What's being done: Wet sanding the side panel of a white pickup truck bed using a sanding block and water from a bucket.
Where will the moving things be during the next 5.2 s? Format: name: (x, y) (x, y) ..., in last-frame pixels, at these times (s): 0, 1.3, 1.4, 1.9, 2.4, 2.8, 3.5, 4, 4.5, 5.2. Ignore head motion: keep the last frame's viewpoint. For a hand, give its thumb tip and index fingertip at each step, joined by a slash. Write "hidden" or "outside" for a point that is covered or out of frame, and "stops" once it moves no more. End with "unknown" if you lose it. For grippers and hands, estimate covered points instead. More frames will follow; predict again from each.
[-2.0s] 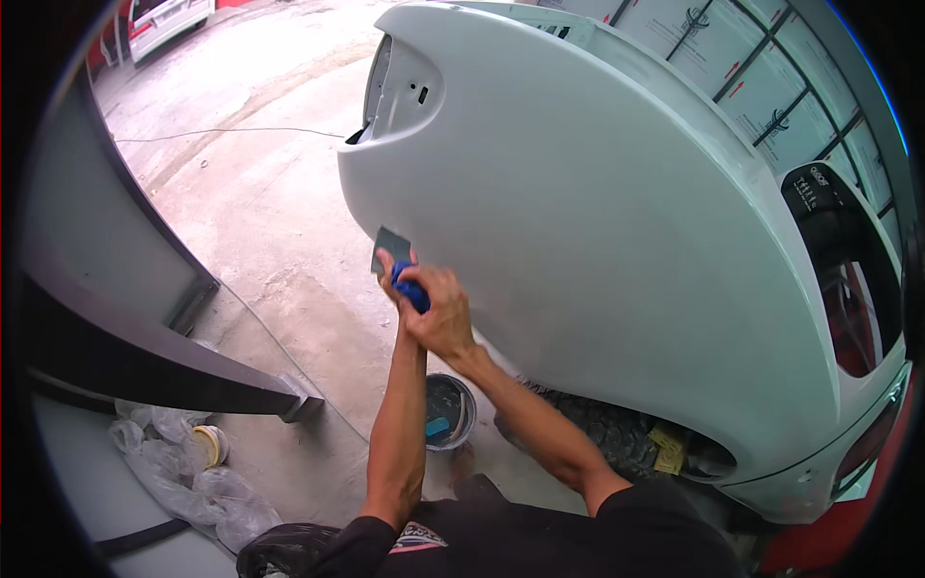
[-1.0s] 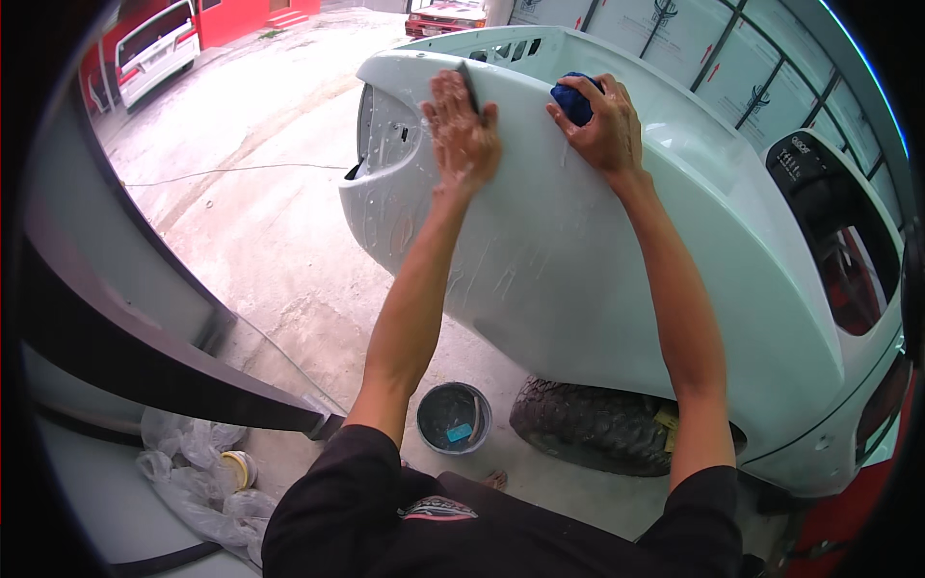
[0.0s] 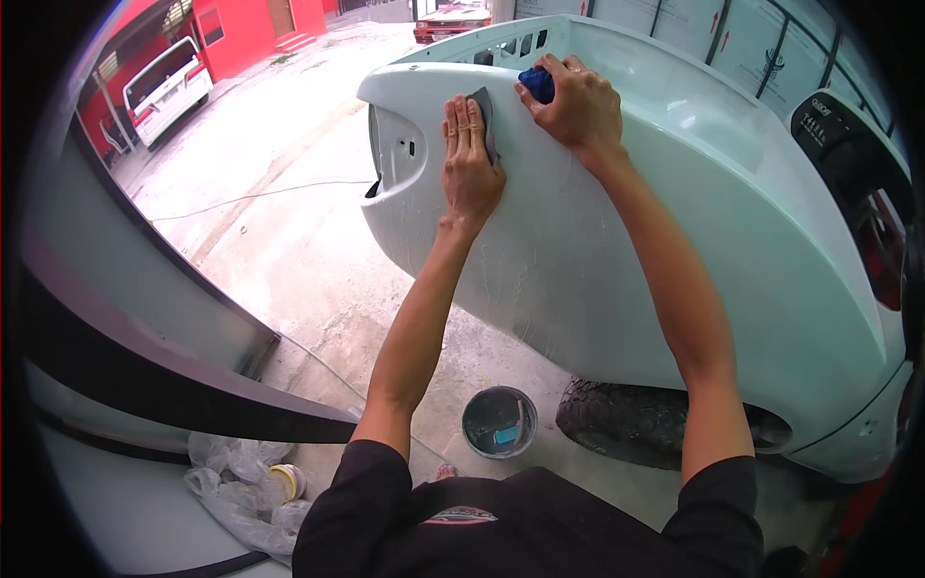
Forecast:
gray sandpaper pad: (481, 121) (517, 115) (444, 73) (467, 79) (491, 87) (557, 131) (476, 111) (437, 103) (441, 120) (426, 122)
small blue bottle: (538, 82) (462, 37) (489, 33) (680, 104) (664, 98) (673, 104) (672, 104) (669, 99) stops
left hand: (482, 135)/(472, 102) (526, 134)/(490, 93) (493, 93)/(453, 68) unknown
right hand: (525, 86)/(542, 65) (461, 51)/(471, 35) (481, 48)/(492, 31) (663, 103)/(678, 105) (652, 98)/(668, 96) (656, 102)/(671, 100) (658, 101)/(675, 106) (657, 100)/(672, 103) (653, 97)/(671, 100) (648, 97)/(664, 87)

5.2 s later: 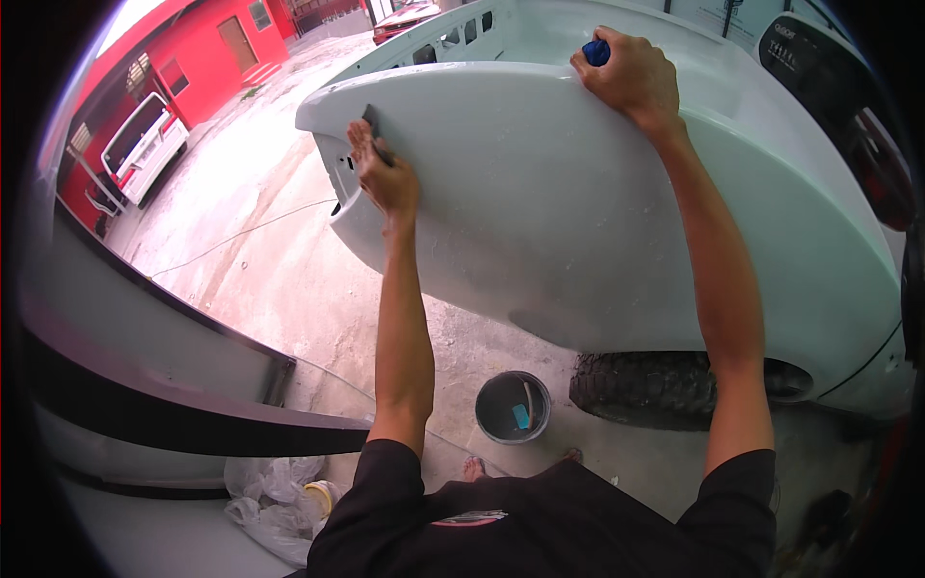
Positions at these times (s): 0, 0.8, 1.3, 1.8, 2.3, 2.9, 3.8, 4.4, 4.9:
gray sandpaper pad: (374, 133) (378, 141) (401, 150) (409, 150) (403, 127) (460, 133) (360, 103) (458, 113) (397, 88)
left hand: (386, 139)/(365, 122) (398, 155)/(373, 134) (407, 161)/(379, 135) (427, 166)/(396, 139) (413, 144)/(389, 103) (437, 139)/(423, 102) (382, 108)/(346, 88) (454, 119)/(422, 80) (453, 108)/(415, 78)
right hand: (579, 56)/(597, 42) (586, 59)/(608, 59) (590, 58)/(611, 59) (591, 58)/(610, 58) (588, 58)/(610, 60) (592, 63)/(609, 59) (577, 60)/(596, 55) (583, 62)/(600, 49) (581, 59)/(599, 46)

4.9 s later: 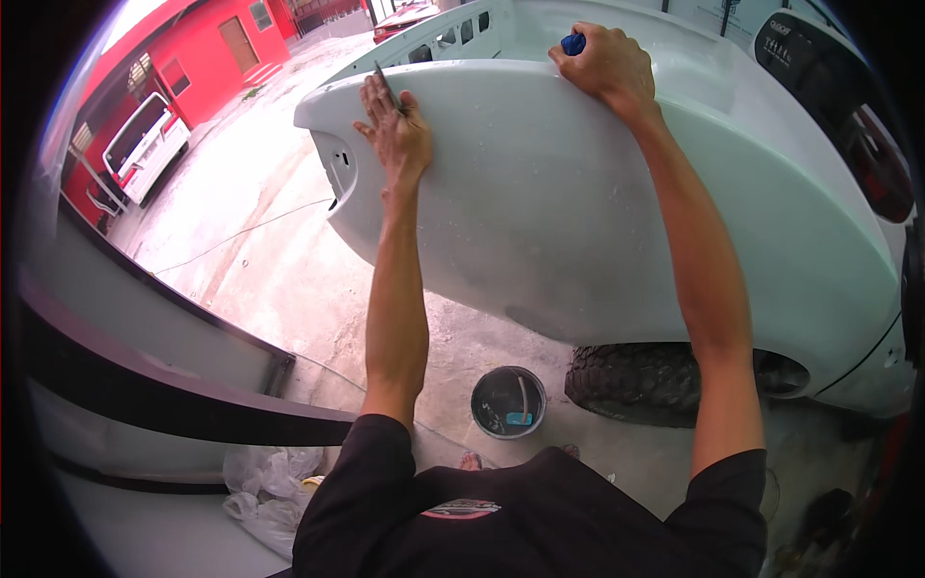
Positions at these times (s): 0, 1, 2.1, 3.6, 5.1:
gray sandpaper pad: (386, 88) (352, 95) (372, 96) (395, 109) (425, 131)
small blue bottle: (574, 45) (561, 41) (514, 82) (594, 54) (595, 54)
left hand: (439, 106)/(403, 78) (388, 107)/(372, 87) (399, 110)/(380, 87) (437, 116)/(392, 97) (435, 134)/(392, 110)
right hand: (563, 55)/(581, 42) (554, 53)/(572, 40) (502, 98)/(496, 74) (586, 57)/(600, 61) (583, 55)/(596, 58)

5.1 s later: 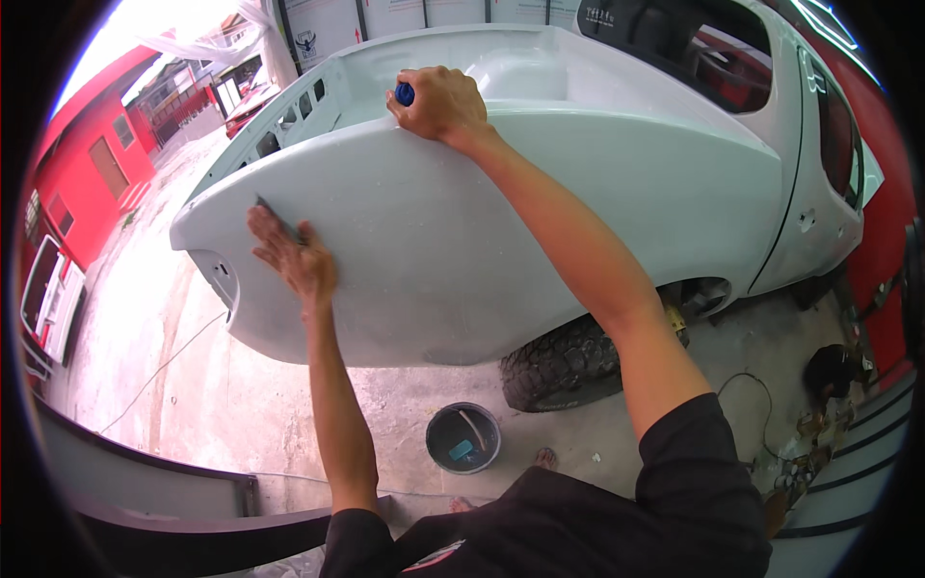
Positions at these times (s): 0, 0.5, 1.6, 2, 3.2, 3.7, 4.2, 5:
gray sandpaper pad: (277, 221) (304, 226) (309, 224) (305, 224) (243, 215) (225, 217) (295, 225) hidden
left hand: (287, 221)/(244, 211) (317, 229)/(271, 212) (315, 227)/(274, 205) (307, 225)/(266, 207) (267, 216)/(227, 205) (258, 214)/(223, 204) (297, 229)/(258, 207) unknown

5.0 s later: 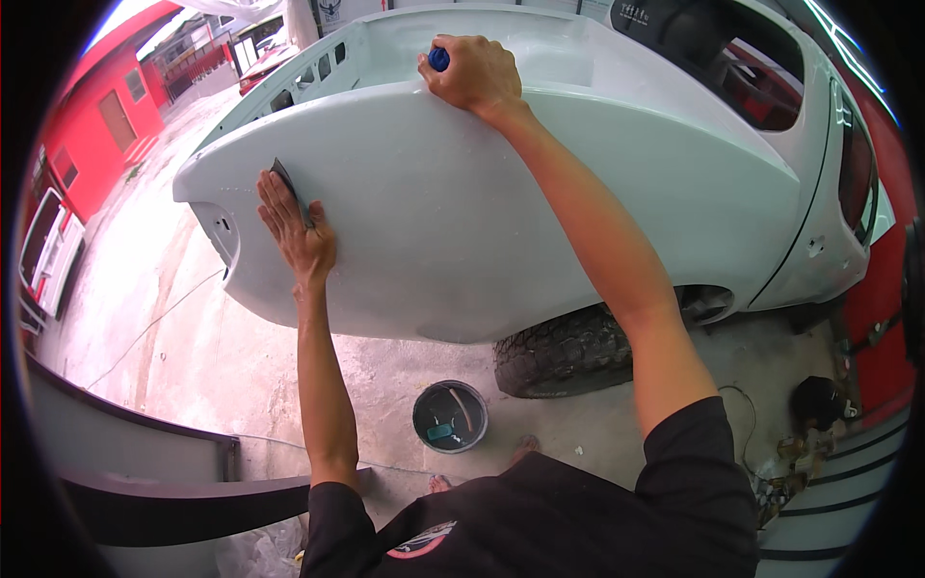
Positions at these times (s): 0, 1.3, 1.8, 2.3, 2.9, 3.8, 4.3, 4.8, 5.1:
gray sandpaper pad: hidden (211, 176) (247, 169) (309, 181) (247, 159) (318, 160) (306, 164) (248, 156) (306, 170)
small blue bottle: (438, 59) (425, 58) (428, 61) (435, 61) (442, 57) (457, 56) (455, 56) (440, 55) (447, 58)

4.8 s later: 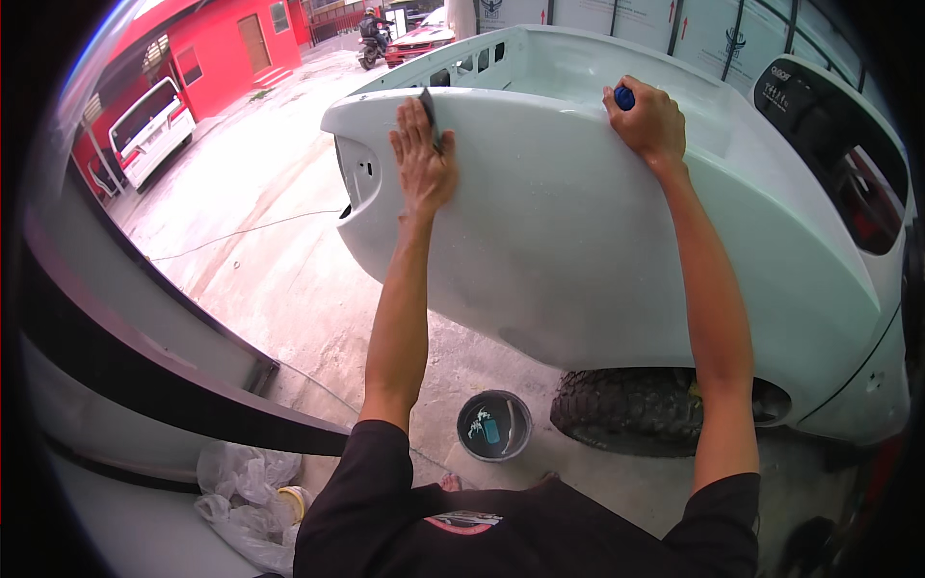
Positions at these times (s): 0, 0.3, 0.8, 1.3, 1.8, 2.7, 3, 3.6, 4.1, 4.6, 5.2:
gray sandpaper pad: (428, 118) (479, 153) (410, 123) (421, 124) (495, 148) (393, 118) (446, 135) (451, 137) (446, 128) (383, 114) (397, 125)
small blue bottle: (624, 97) (629, 102) (619, 97) (621, 98) (627, 103) (593, 86) (599, 96) (606, 103) (625, 106) (608, 100) (618, 103)
left hand: (460, 136)/(421, 103) (488, 159)/(449, 124) (451, 139)/(413, 111) (463, 135)/(423, 111) (496, 162)/(465, 122) (414, 121)/(386, 98) (456, 143)/(432, 108) (468, 147)/(436, 116) (452, 132)/(421, 102) (418, 118)/(382, 101) (416, 129)/(384, 108)
right hand: (611, 95)/(623, 99) (615, 96)/(626, 99) (609, 94)/(621, 96) (610, 95)/(623, 99) (613, 97)/(624, 100) (590, 92)/(597, 91) (594, 101)/(601, 98) (597, 100)/(609, 103) (608, 98)/(621, 104) stops

